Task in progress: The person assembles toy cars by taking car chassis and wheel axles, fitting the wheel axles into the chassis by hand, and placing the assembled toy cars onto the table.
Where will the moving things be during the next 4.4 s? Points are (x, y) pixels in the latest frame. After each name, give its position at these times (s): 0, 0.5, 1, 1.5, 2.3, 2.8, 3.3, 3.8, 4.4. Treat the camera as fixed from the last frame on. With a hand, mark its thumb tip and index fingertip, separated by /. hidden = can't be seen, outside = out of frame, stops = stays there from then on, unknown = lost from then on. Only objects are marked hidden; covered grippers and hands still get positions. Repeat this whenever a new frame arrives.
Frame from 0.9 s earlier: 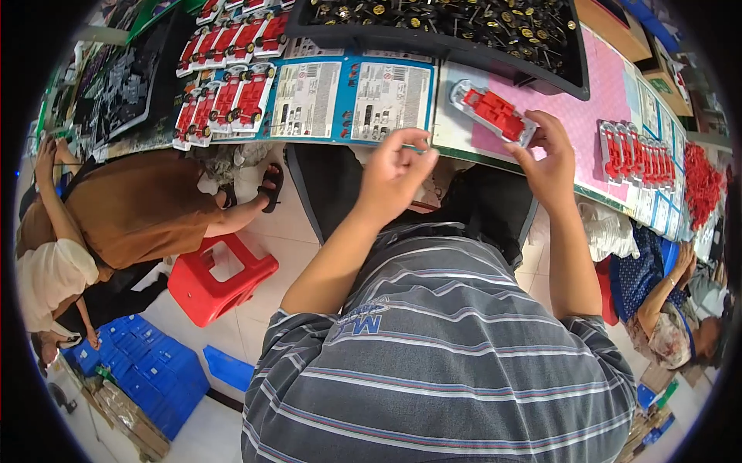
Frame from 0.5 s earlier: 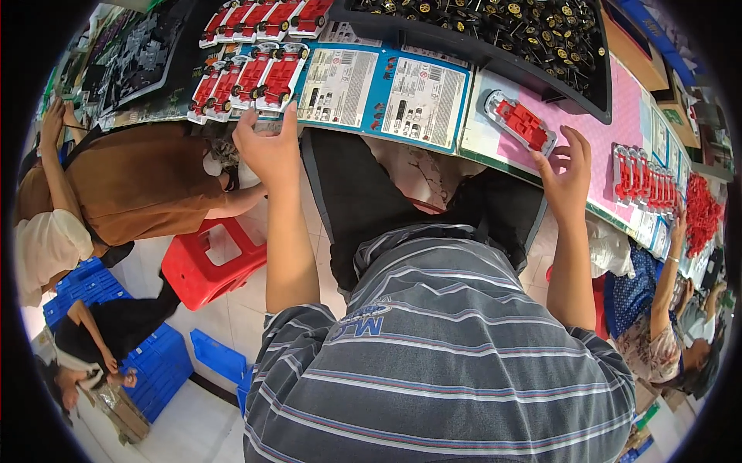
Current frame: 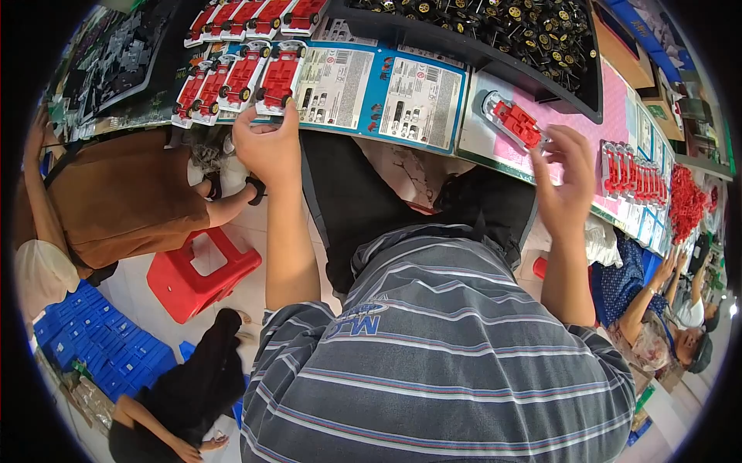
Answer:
red and silver toy car chassis with black wheels: (279, 76) (369, 108) (377, 136) (401, 149) (410, 154) (403, 150) (371, 127) (317, 96) (287, 74)
left hand: (293, 105)/(257, 113) (380, 155)/(348, 130) (351, 129)/(377, 120) (379, 147)/(395, 138) (391, 153)/(404, 142) (381, 145)/(397, 139) (343, 120)/(364, 123) (301, 85)/(316, 110) (290, 152)/(300, 147)
right hand: (531, 153)/(546, 132) (376, 135)/(388, 112) (407, 170)/(414, 147) (442, 177)/(446, 168) (417, 201)/(448, 160) (427, 216)/(450, 162) (438, 185)/(459, 170) (343, 128)/(347, 119) (308, 110)/(316, 97)

